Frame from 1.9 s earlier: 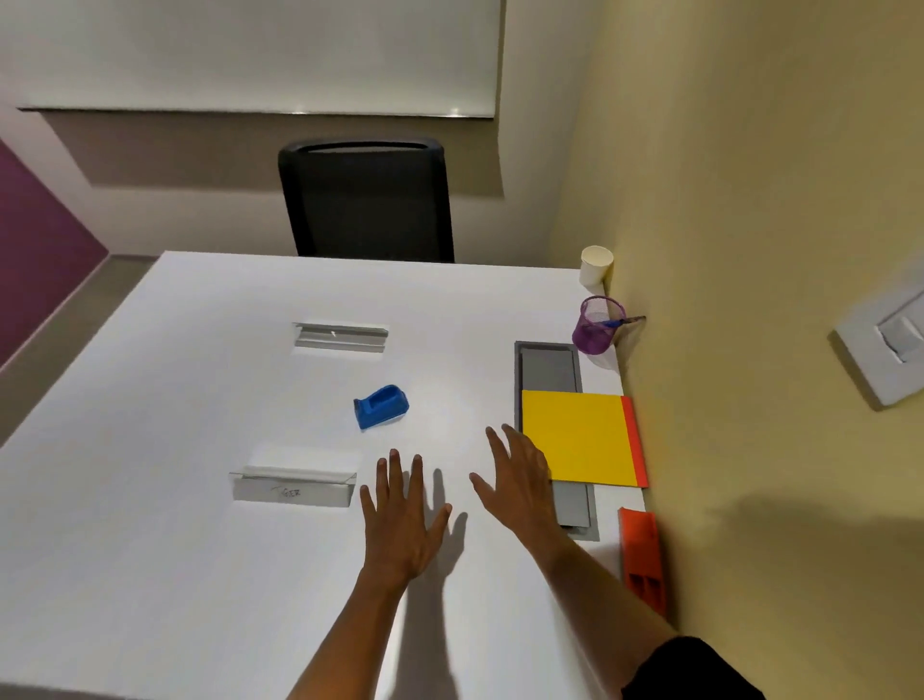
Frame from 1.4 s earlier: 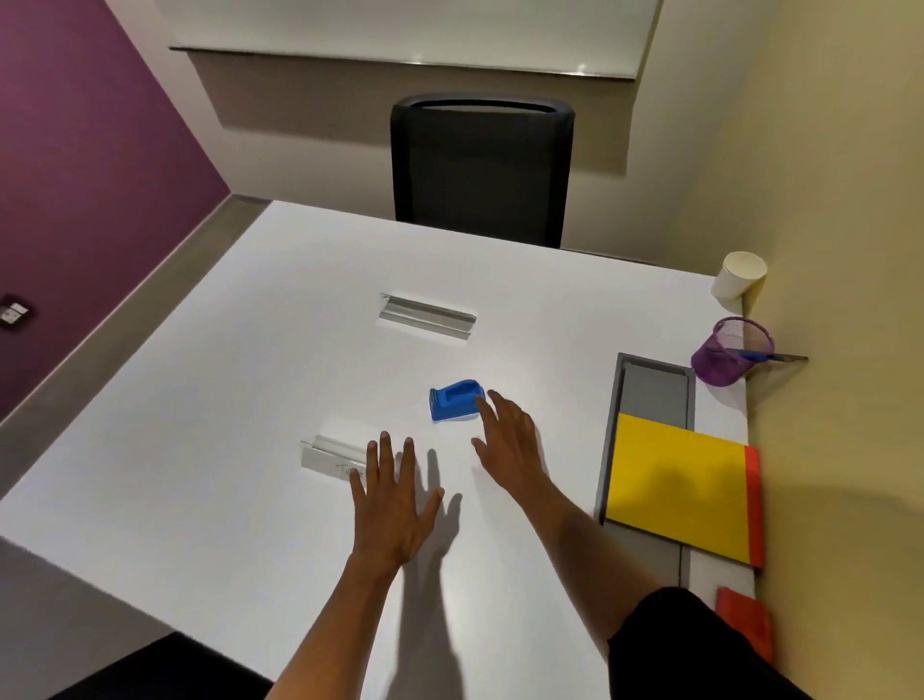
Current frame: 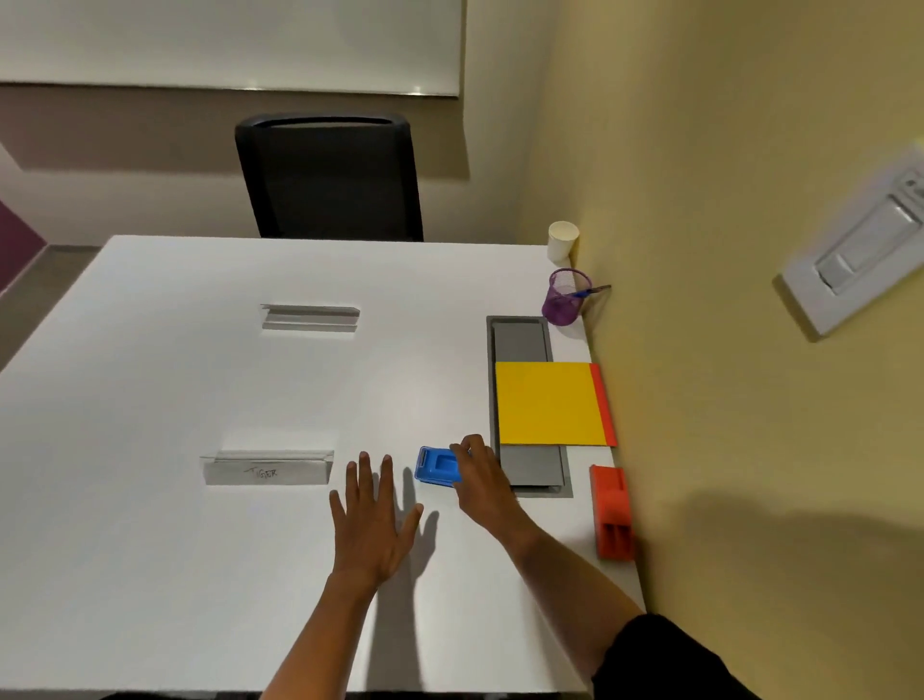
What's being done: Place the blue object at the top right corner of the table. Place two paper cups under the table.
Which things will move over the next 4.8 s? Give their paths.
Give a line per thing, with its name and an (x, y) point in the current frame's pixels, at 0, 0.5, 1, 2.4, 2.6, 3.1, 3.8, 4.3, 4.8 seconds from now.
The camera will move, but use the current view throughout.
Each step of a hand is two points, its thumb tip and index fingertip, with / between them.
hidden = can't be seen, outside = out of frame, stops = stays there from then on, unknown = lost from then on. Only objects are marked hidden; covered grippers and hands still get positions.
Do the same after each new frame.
blue tape dispenser: (440, 466) (522, 563) (617, 614) (637, 624) stops
left hand: (422, 504)/(381, 454) (476, 579)/(446, 517) (517, 622)/(493, 549) (508, 633)/(487, 561) (506, 635)/(482, 563) (486, 636)/(460, 565) (506, 656)/(476, 577) outside/(437, 629) outside
right hand: (459, 482)/(453, 444) (537, 593)/(540, 548) (629, 658)/(645, 624) (594, 665)/(595, 613) (604, 673)/(605, 610) (595, 659)/(604, 599) (578, 671)/(596, 609) (562, 672)/(580, 603) outside/(450, 609)

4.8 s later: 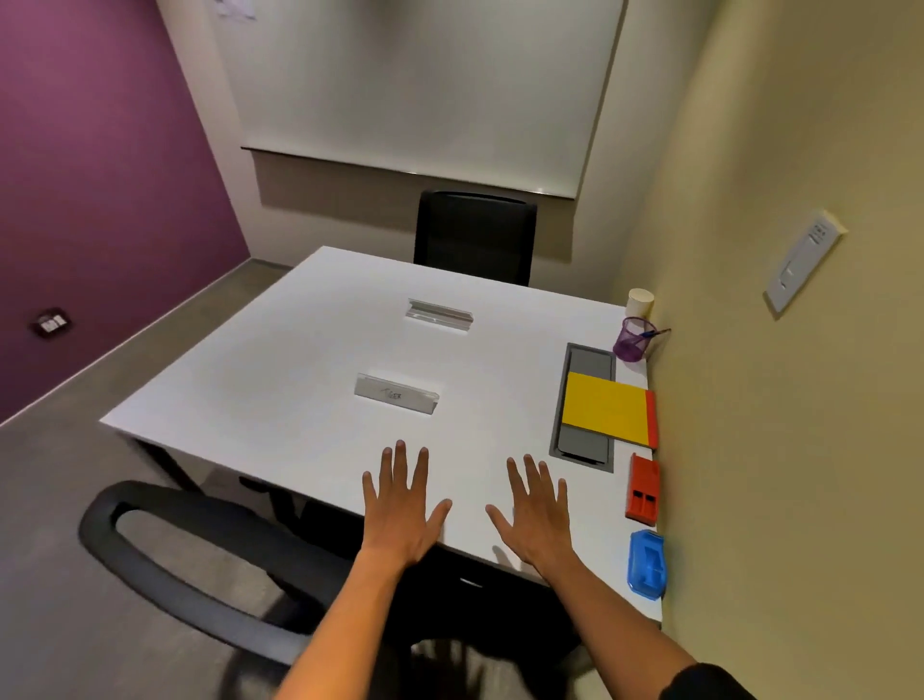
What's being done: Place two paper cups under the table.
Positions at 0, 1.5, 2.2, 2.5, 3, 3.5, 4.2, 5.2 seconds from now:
left hand: (445, 494)/(418, 445) outside outside outside (144, 209)/(143, 193) (253, 182)/(260, 170) (357, 167)/(369, 159) (488, 176)/(507, 173)
right hand: (489, 501)/(515, 456) outside outside/(5, 268) (29, 257)/(69, 241) (167, 207)/(196, 198) (265, 185)/(290, 181) (368, 172)/(388, 172) (495, 170)/(509, 172)

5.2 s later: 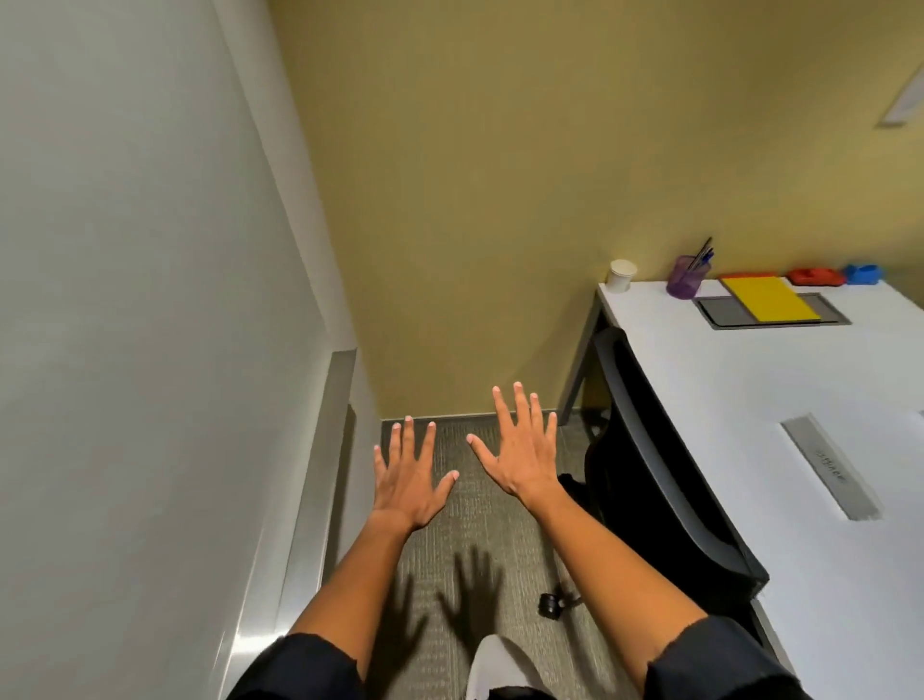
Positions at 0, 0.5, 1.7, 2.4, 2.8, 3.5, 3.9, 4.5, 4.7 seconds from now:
white paper cup: (619, 277) (619, 277) (619, 277) (640, 281) (693, 305) (782, 426) (835, 631) outside outside
white paper cup: (622, 268) (622, 268) (622, 268) (648, 274) (702, 297) (796, 425) (858, 645) outside outside
left hand: (455, 466)/(426, 422) (508, 346)/(492, 315) (611, 292)/(607, 271) (634, 291)/(637, 267) (686, 308)/(700, 294) (755, 429)/(800, 423) (796, 625)/(868, 650) outside outside
right hand: (471, 433)/(500, 388) (523, 294)/(549, 270) (632, 261)/(647, 265) (659, 275)/(663, 277) (711, 302)/(713, 304) (817, 445)/(819, 450) (884, 694)/outside outside unknown

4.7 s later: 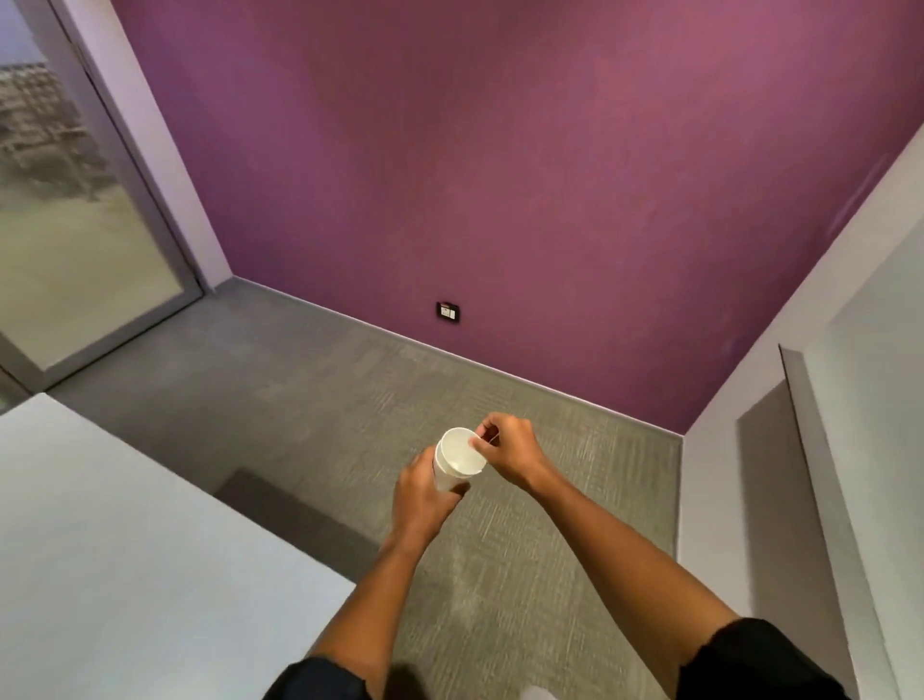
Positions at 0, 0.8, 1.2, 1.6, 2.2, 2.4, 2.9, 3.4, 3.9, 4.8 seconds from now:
white paper cup: (453, 465) (370, 329) (273, 325) (146, 338) outside (4, 512) outside outside outside outside
white paper cup: (462, 452) (378, 302) (281, 292) (153, 308) outside outside outside outside outside outside
left hand: (470, 489)/(447, 457) (389, 339)/(361, 333) (294, 333)/(265, 329) (172, 334)/(141, 345) (28, 448)/outside (35, 492)/(6, 540) outside outside outside outside
right hand: (473, 441)/(478, 441) (385, 298)/(388, 298) (291, 286)/(295, 288) (165, 299)/(167, 300) outside outside outside outside outside outside

